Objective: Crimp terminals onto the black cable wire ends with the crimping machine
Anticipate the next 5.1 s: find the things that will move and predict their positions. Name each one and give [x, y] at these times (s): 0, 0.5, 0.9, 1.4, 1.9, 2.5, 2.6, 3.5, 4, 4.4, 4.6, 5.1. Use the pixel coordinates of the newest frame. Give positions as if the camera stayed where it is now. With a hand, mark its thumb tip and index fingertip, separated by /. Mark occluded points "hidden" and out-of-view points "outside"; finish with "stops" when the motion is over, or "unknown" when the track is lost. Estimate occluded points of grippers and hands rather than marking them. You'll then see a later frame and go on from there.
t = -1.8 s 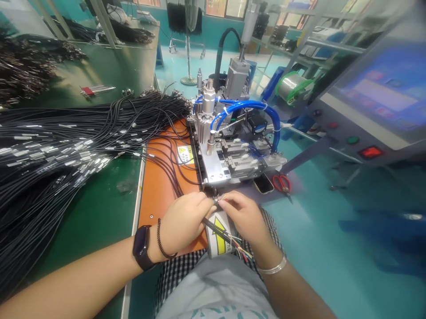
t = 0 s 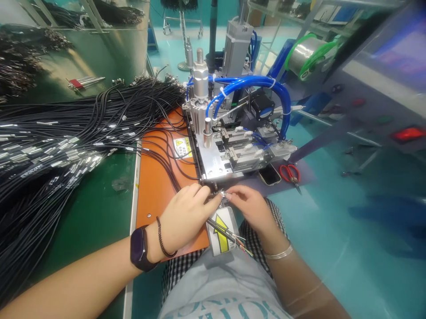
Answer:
small bunch of black cables with stripped colored wire ends: [213, 223] [213, 222] [214, 223] [214, 224] [214, 223] [215, 224] [215, 224] [213, 224] [212, 234] [207, 229] [203, 224] [209, 228]
left hand: [205, 204]/[221, 196] [206, 204]/[223, 196] [207, 204]/[223, 195] [207, 205]/[223, 195] [206, 205]/[223, 195] [208, 207]/[222, 196] [208, 206]/[224, 195] [201, 206]/[207, 208] [200, 219]/[206, 205] [192, 213]/[201, 211] [192, 205]/[198, 200] [209, 208]/[213, 208]
right hand: [227, 195]/[226, 194] [226, 192]/[225, 194] [227, 191]/[228, 193] [229, 191]/[227, 195] [231, 195]/[228, 197] [227, 189]/[227, 194] [225, 190]/[227, 195] [223, 189]/[227, 196] [231, 206]/[229, 198] [226, 233]/[213, 231] [220, 215]/[210, 212] [228, 206]/[227, 208]

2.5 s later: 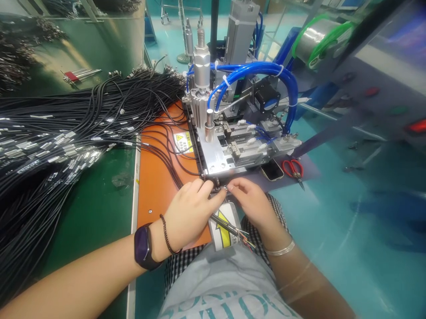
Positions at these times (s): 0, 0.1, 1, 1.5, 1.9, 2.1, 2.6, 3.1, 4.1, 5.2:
small bunch of black cables with stripped colored wire ends: [217, 220] [217, 220] [215, 220] [214, 230] [209, 225] [205, 220] [211, 224] [209, 223] [206, 220] [207, 219]
left hand: [210, 202]/[224, 192] [210, 202]/[226, 191] [203, 202]/[209, 203] [202, 215]/[208, 201] [194, 209]/[202, 206] [194, 201]/[200, 196] [211, 204]/[215, 204] [213, 202]/[212, 202] [213, 202]/[205, 210] [214, 201]/[204, 210]
right hand: [229, 185]/[229, 190] [227, 185]/[229, 191] [225, 184]/[229, 192] [233, 202]/[231, 193] [228, 229]/[216, 227] [222, 211]/[212, 208] [230, 202]/[230, 204] [232, 200]/[229, 192] [230, 202]/[227, 191] [227, 198]/[225, 195]

